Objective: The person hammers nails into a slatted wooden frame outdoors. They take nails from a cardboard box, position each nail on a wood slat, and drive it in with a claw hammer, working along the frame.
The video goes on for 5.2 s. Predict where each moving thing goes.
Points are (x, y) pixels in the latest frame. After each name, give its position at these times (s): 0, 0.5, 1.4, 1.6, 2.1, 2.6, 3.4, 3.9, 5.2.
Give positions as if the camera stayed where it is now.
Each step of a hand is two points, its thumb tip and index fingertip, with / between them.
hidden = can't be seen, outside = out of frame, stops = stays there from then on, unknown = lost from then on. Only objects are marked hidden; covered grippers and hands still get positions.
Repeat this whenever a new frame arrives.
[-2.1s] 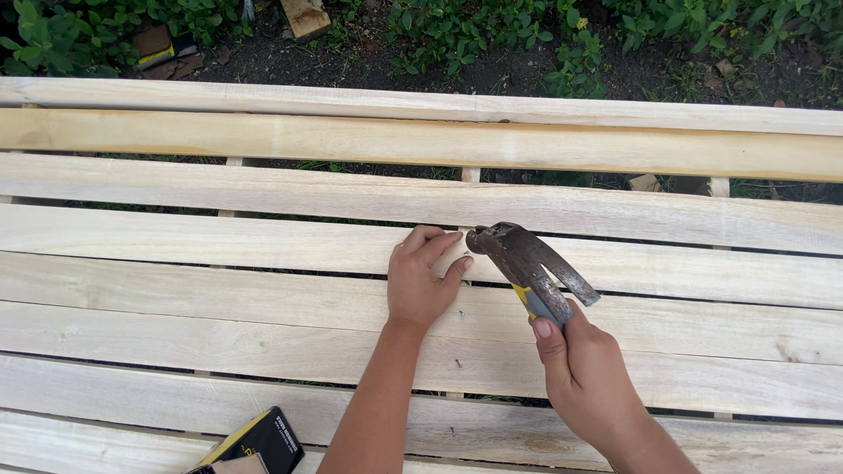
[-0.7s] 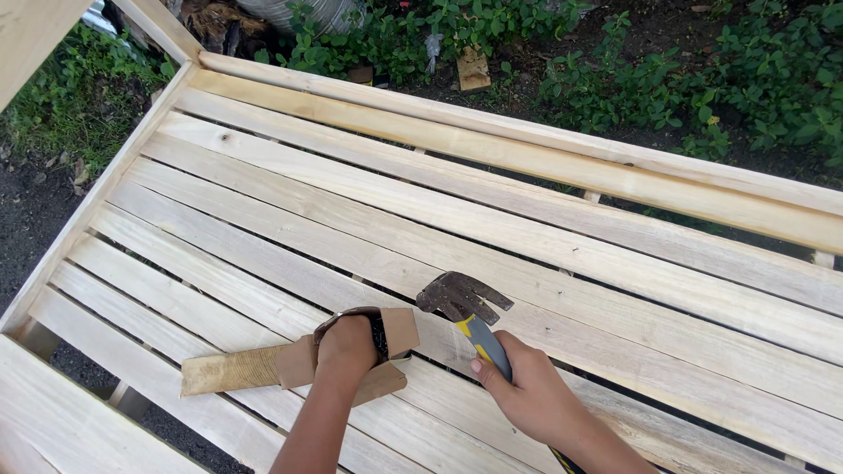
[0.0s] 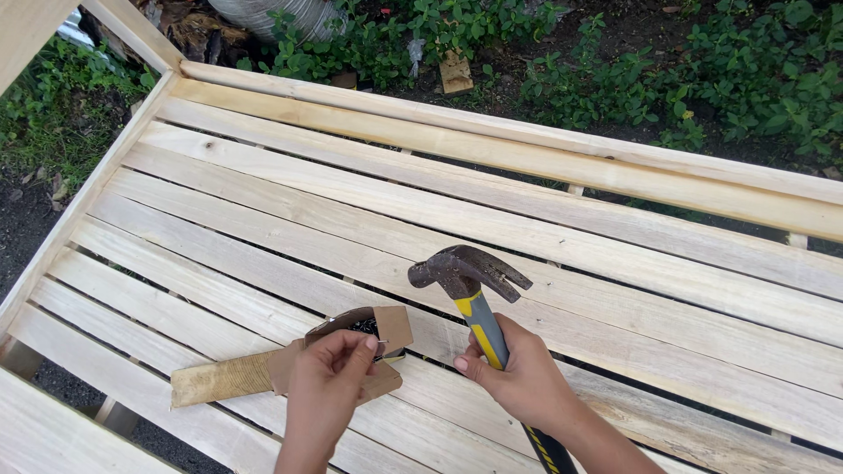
claw hammer with yellow and grey handle: (474, 308) (520, 301) (626, 288) (625, 290) (621, 291) (623, 290) (595, 247) (614, 235) (459, 284)
small steel nail: (378, 342) (490, 353) (569, 204) stops
left hand: (374, 340)/(380, 346) (475, 353)/(480, 361) (554, 222)/(550, 224) (551, 224)/(548, 226) (544, 226)/(542, 227) (543, 224)/(541, 229) (545, 231)/(546, 231) (517, 218)/(525, 197) (363, 352)/(350, 341)
right hand: (454, 358)/(469, 349) (489, 350)/(504, 336) (597, 306)/(602, 319) (596, 308)/(603, 321) (593, 306)/(600, 320) (595, 306)/(601, 321) (590, 266)/(602, 284) (600, 246)/(609, 258) (462, 306)/(471, 322)

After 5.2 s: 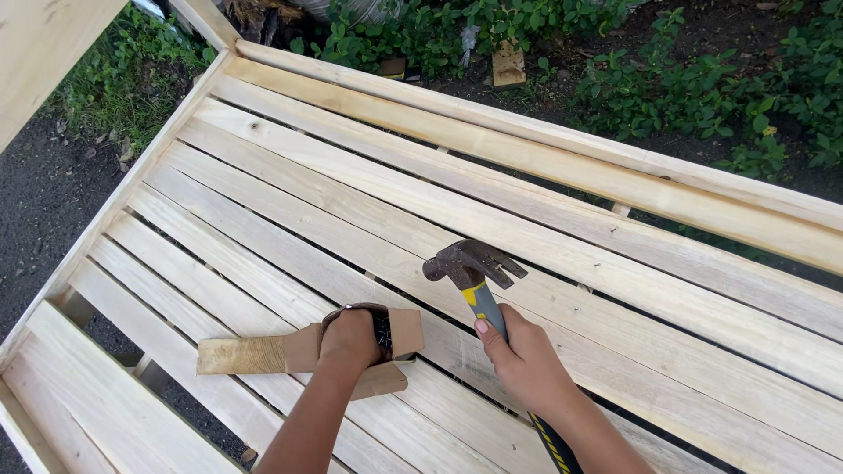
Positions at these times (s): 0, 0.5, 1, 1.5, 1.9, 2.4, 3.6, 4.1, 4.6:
claw hammer with yellow and grey handle: (478, 296) (499, 276) (610, 277) (651, 288) (657, 297) (657, 297) (658, 228) (672, 234) (567, 268)
cardboard box of nails: (375, 345) (372, 289) (408, 273) (408, 273) (408, 273) (408, 273) (408, 273) (408, 273) (367, 288)
small steel nail: hidden hidden (514, 213) (607, 191) (617, 189) (618, 191) (618, 193) (618, 193) hidden
left hand: (376, 347)/(366, 333) (372, 282)/(368, 277) (498, 228)/(495, 228) (604, 192)/(600, 190) (611, 195)/(603, 198) (614, 199)/(605, 200) (571, 205)/(581, 183) (569, 199)/(587, 180) (415, 282)/(398, 287)
right hand: (477, 320)/(486, 337) (496, 298)/(498, 320) (594, 298)/(592, 313) (621, 307)/(622, 317) (626, 315)/(628, 325) (632, 311)/(630, 327) (643, 244)/(651, 259) (652, 253)/(654, 273) (558, 287)/(555, 306)

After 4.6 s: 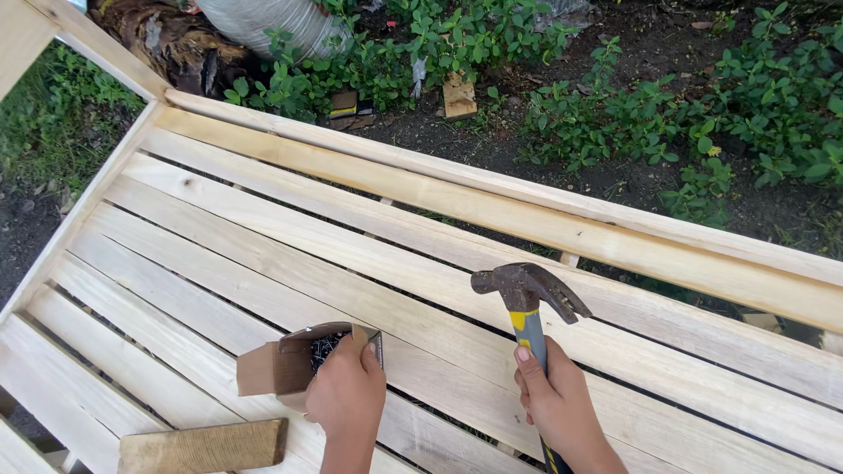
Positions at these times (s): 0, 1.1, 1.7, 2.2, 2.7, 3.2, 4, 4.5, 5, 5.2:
claw hammer with yellow and grey handle: (526, 320) (557, 305) (561, 316) (595, 295) (420, 281) (555, 253) (466, 204) (428, 255) (441, 273) (437, 273)
cardboard box of nails: (314, 362) (461, 297) stops
short wooden block: (202, 448) (202, 448) (202, 448) (202, 448) (203, 448) (532, 406) (508, 382) stops
left hand: (370, 343)/(353, 350) (448, 280)/(452, 280) (472, 271)/(473, 269) (399, 271)/(396, 284) (285, 465)/(307, 400) outside/(668, 471) (346, 212)/(361, 221) (399, 209)/(398, 211) (419, 200)/(421, 202) (418, 202)/(420, 204)
right hand: (516, 344)/(517, 361) (547, 330)/(536, 348) (550, 345)/(545, 361) (580, 327)/(581, 349) (416, 319)/(430, 330) (549, 300)/(556, 305) (461, 239)/(470, 254) (405, 274)/(409, 292) (419, 287)/(419, 303) (416, 284)/(417, 300)

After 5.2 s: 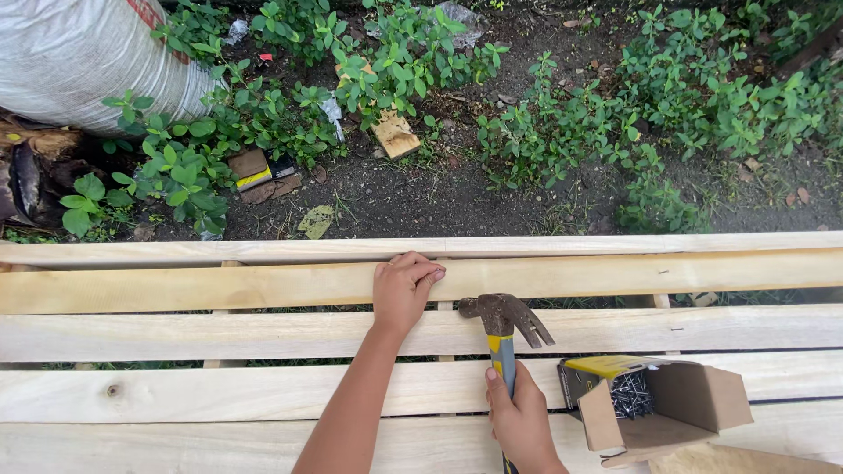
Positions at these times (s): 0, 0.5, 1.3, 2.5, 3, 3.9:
claw hammer with yellow and grey handle: (501, 345) (502, 339) (472, 300) (488, 291) (518, 311) (669, 386)
left hand: (442, 273)/(441, 273) (439, 271)/(439, 273) (442, 277)/(441, 275) (437, 295)/(434, 281) (435, 300)/(426, 294) (493, 255)/(468, 263)
right hand: (488, 369)/(489, 382) (494, 363)/(489, 375) (470, 331)/(487, 341) (480, 321)/(493, 325) (504, 345)/(507, 363) (647, 412)/(638, 431)

